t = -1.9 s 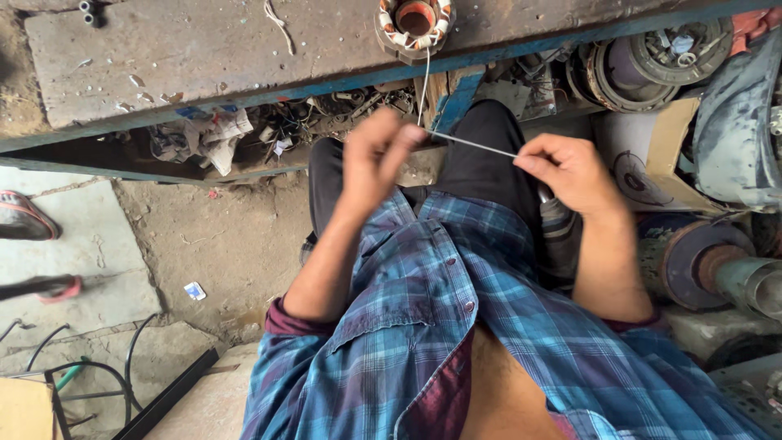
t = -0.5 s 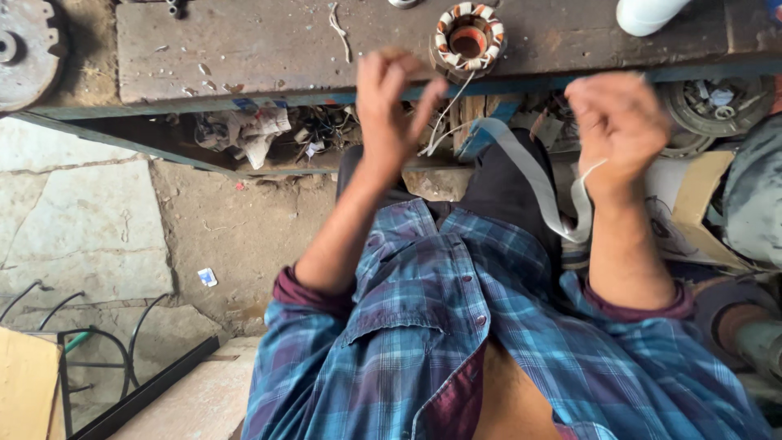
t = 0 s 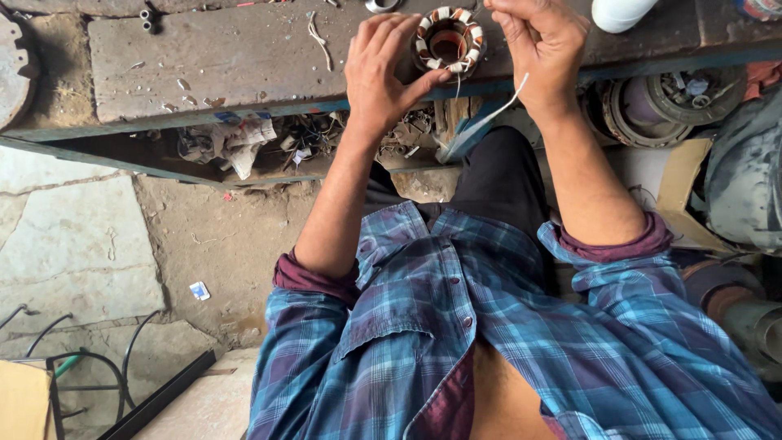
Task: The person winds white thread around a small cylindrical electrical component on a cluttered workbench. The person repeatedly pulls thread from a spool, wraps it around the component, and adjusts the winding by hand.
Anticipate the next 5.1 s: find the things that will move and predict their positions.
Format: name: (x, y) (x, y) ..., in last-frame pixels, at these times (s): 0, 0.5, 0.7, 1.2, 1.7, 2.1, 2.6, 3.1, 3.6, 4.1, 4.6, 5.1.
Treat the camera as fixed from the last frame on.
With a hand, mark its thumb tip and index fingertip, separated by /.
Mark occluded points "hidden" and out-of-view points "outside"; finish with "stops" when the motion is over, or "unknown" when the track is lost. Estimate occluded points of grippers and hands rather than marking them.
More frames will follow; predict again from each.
small copper-wound motor stator: (447, 43) (446, 42) (447, 43) (445, 44) (446, 43) (451, 43) (462, 38) (462, 38) (465, 43) (461, 47) (455, 42) (453, 37)
length of white binding thread: (479, 125) (479, 118) (487, 128) (463, 62) (442, 57) (460, 42) (447, 33) (529, 122) (523, 143) (524, 158) (475, 130) (490, 127)
left hand: (449, 76)/(415, 16) (449, 77)/(418, 21) (449, 78)/(421, 20) (447, 75)/(448, 31) (445, 73)/(452, 42) (454, 79)/(473, 41) (490, 94)/(499, 10) (523, 102)/(566, 32) (469, 52)/(468, 45) (462, 78)/(482, 55) (460, 77)/(476, 47) (457, 77)/(463, 53)
right hand: (494, 6)/outside (486, 11)/(484, 8) (475, 23)/(470, 24) (468, 40)/(463, 16) (444, 90)/(452, 66) (460, 80)/(460, 73) (538, 120)/(537, 116) (629, 188)/(628, 188) (619, 218)/(621, 222) (609, 203)/(625, 207) (478, 159)/(472, 157) (516, 171)/(507, 181)

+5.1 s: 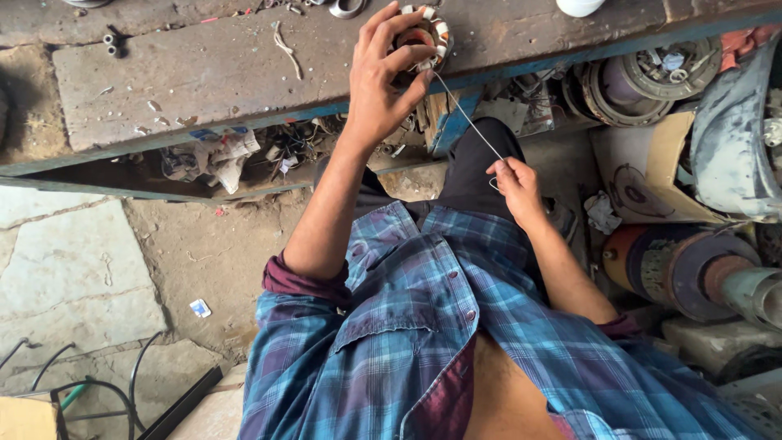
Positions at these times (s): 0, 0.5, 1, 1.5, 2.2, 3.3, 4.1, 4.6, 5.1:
small copper-wound motor stator: (419, 39) (418, 41) (414, 43) (417, 56) (401, 58) (411, 69) (404, 49) (404, 41) (405, 55)
length of white binding thread: (470, 123) (472, 125) (483, 122) (464, 144) (454, 150) (439, 159) (447, 150) (457, 158) (480, 160)
left hand: (426, 78)/(429, 55) (431, 76)/(423, 60) (425, 67)/(423, 57) (436, 98)/(416, 47) (411, 102)/(401, 76) (457, 318)/(463, 309) (415, 55)/(408, 53) (413, 46)/(408, 45) (414, 47)/(405, 48)
right hand: (499, 166)/(492, 175) (501, 171)/(493, 177) (580, 169)/(572, 194) (524, 154)/(529, 179) (533, 160)/(533, 191) (479, 183)/(481, 199) (501, 185)/(497, 200) (489, 186)/(484, 183) (516, 179)/(515, 178)

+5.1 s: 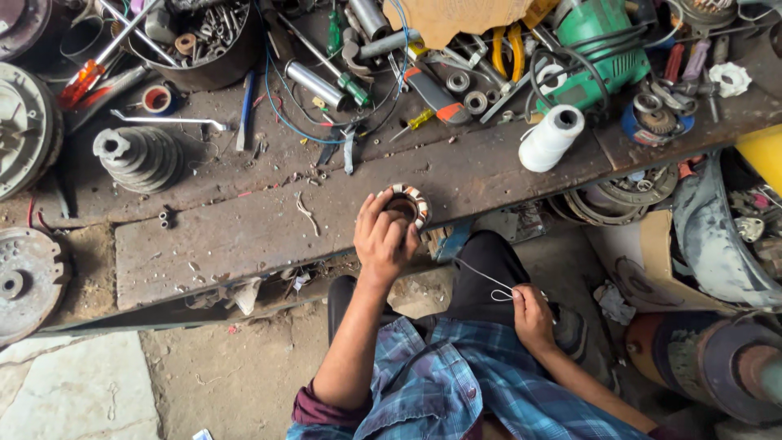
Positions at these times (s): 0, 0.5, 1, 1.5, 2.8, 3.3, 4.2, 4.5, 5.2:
length of white binding thread: (480, 275) (467, 272) (470, 280) (472, 281) (418, 293) (417, 288) (429, 303) (427, 298) (400, 298)
left hand: (412, 219)/(405, 220) (417, 225)/(410, 219) (408, 225)/(402, 223) (412, 235)/(399, 223) (398, 245)/(400, 232) (402, 246)/(403, 237) (423, 298)/(424, 284) (465, 348)/(435, 299) (287, 326)/(297, 330)
right hand: (515, 291)/(515, 289) (511, 289)/(513, 289) (512, 292)/(514, 291) (499, 294)/(508, 282) (459, 294)/(464, 311) (449, 282)/(451, 300) (455, 305)/(450, 314) (474, 293)/(460, 310) (490, 254)/(474, 266)

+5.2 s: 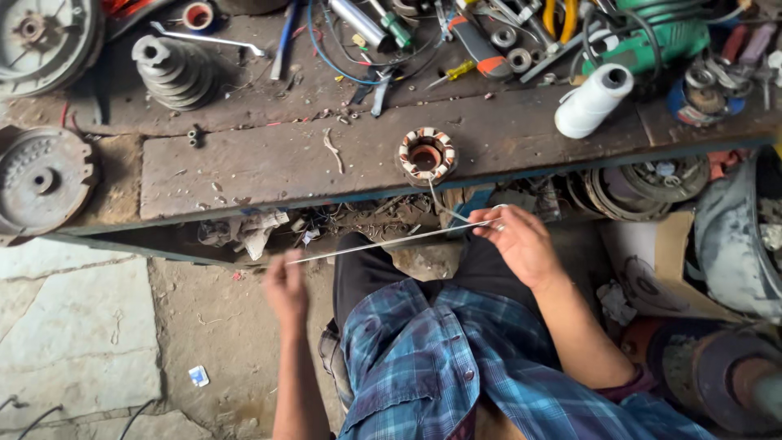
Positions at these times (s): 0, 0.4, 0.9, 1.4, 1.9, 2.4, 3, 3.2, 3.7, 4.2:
length of white binding thread: (413, 237) (384, 254) (382, 230) (372, 214) (420, 243) (405, 242) (405, 242) (409, 242) (407, 234) (416, 230)
left hand: (295, 254)/(303, 260) (193, 257)/(207, 258) (339, 237)/(338, 231) (370, 267)/(352, 240) (427, 287)/(430, 277) (368, 405)/(404, 385) (448, 354)/(463, 310) (471, 287)/(469, 276) (440, 266)/(444, 272) (452, 267)/(444, 263)
right hand: (511, 209)/(492, 218) (465, 239)/(453, 241) (502, 236)/(503, 236) (454, 271)/(453, 269) (436, 283)/(427, 264) (481, 248)/(469, 242) (484, 274)/(474, 266) (492, 280)/(482, 272) (466, 264)/(467, 237) (472, 261)/(467, 259)

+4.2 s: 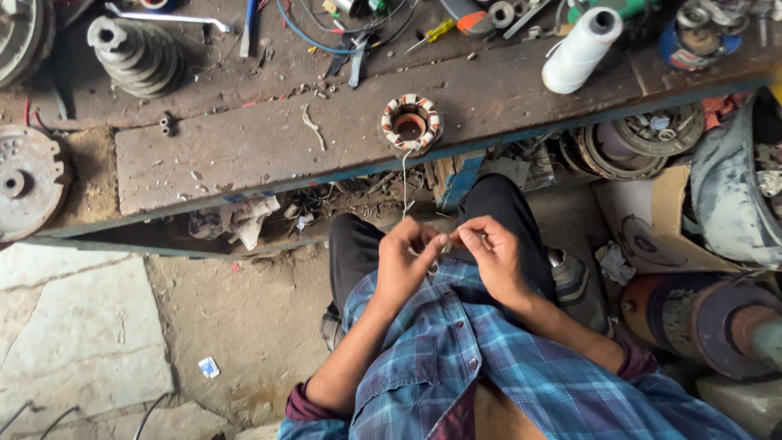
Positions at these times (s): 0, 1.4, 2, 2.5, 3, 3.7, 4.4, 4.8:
length of white binding thread: (407, 208) (441, 262) (454, 248) (478, 191) (485, 105) (488, 109) (484, 122) (484, 114)
thin copper wire lacing needle: (450, 236) (476, 214) hidden hidden hidden hidden hidden hidden
left hand: (447, 242)/(438, 239) (406, 178)/(399, 169) (418, 143)/(412, 128) (281, 81)/(226, 60) (272, 88)/(242, 71) (276, 81)/(276, 91) (326, 73)/(242, 57) (207, 77)/(15, 40)
right hand: (466, 235)/(461, 233) (492, 218)/(490, 208) (485, 218)/(476, 210) (492, 73)/(491, 85) (492, 62)/(492, 72) stops

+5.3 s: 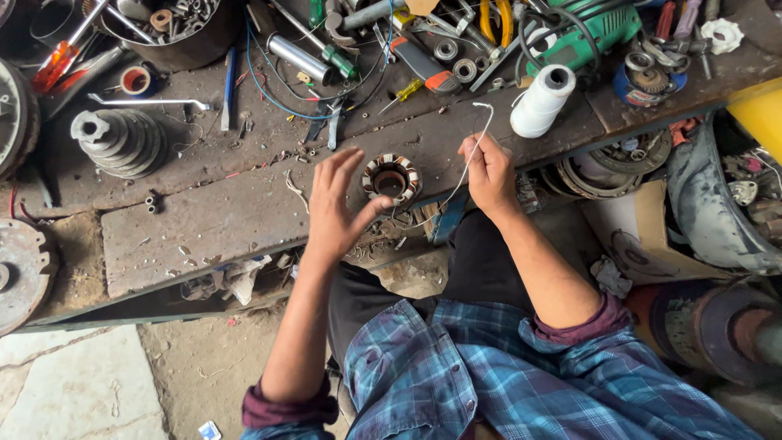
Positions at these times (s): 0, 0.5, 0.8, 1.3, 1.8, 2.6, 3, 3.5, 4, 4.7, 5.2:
length of white binding thread: (461, 183) (459, 180) (459, 178) (458, 186) (441, 255) (435, 299) (452, 302) (458, 267) (464, 259) (467, 207) (462, 194)
thin copper wire lacing needle: hidden hidden hidden hidden (435, 212) (421, 240) (479, 259) hidden hidden (459, 163) (452, 156)
left hand: (392, 198)/(358, 148) (382, 184)/(355, 161) (380, 183)/(361, 167) (376, 183)/(358, 169) (409, 230)/(380, 207) (415, 251)/(415, 248) (464, 377)/(468, 370) (446, 327)/(444, 318) (297, 168)/(280, 163) (295, 171)/(291, 178) (289, 168)/(288, 177)
right hand: (468, 139)/(465, 150) (466, 138)/(463, 151) (464, 140)/(461, 152) (461, 142)/(459, 152) (450, 214)/(445, 205) (443, 237)/(435, 232) (508, 262)/(497, 254) (505, 309)/(494, 298) (502, 270)/(493, 259) (474, 129)/(468, 112) (460, 124)/(452, 117)

